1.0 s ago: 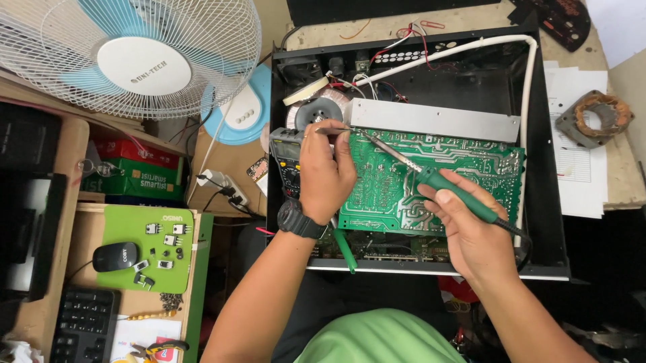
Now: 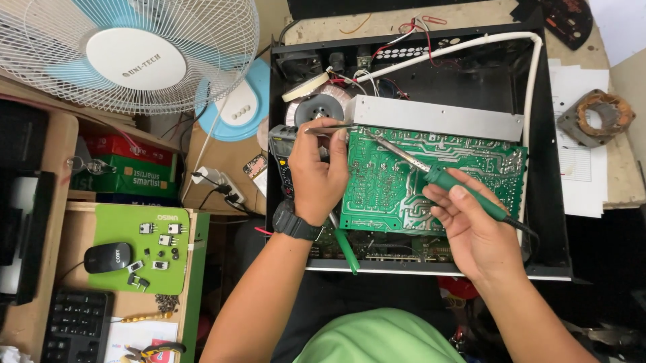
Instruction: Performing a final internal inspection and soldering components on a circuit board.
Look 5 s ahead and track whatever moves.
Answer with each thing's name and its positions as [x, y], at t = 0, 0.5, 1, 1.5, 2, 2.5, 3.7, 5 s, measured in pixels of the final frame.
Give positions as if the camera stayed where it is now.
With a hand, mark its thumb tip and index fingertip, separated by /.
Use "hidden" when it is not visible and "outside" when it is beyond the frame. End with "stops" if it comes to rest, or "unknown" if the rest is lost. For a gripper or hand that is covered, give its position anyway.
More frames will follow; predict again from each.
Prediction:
green-handled soldering iron: [440, 178] [440, 177] [452, 153] [454, 142] [454, 138] stops
metal tweezers: [328, 128] [320, 127] [325, 130] [328, 128] [331, 128] [331, 127] [334, 128] [352, 148]
left hand: [337, 130]/[335, 126] [331, 131]/[329, 123] [337, 134]/[336, 126] [339, 132]/[339, 125] [342, 132]/[341, 124] [343, 131]/[342, 124] [344, 131]/[343, 124] [358, 139]/[357, 141]
right hand: [454, 191]/[449, 168] [454, 191]/[449, 171] [468, 164]/[472, 154] [469, 149]/[471, 136] [470, 144]/[468, 130] [470, 144]/[468, 131] [468, 145]/[465, 131] [466, 143]/[462, 132]

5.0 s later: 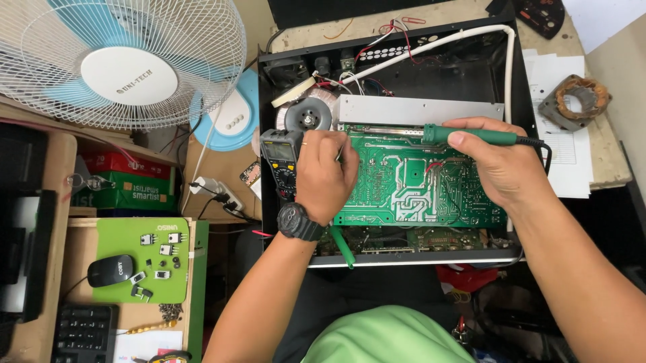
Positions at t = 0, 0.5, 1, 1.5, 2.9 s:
metal tweezers: [339, 150] [334, 150] [330, 145] [317, 135] [309, 118]
left hand: [344, 141]/[343, 144] [342, 142]/[340, 140] [339, 141]/[336, 139] [330, 137]/[318, 128] [317, 114]/[314, 119]

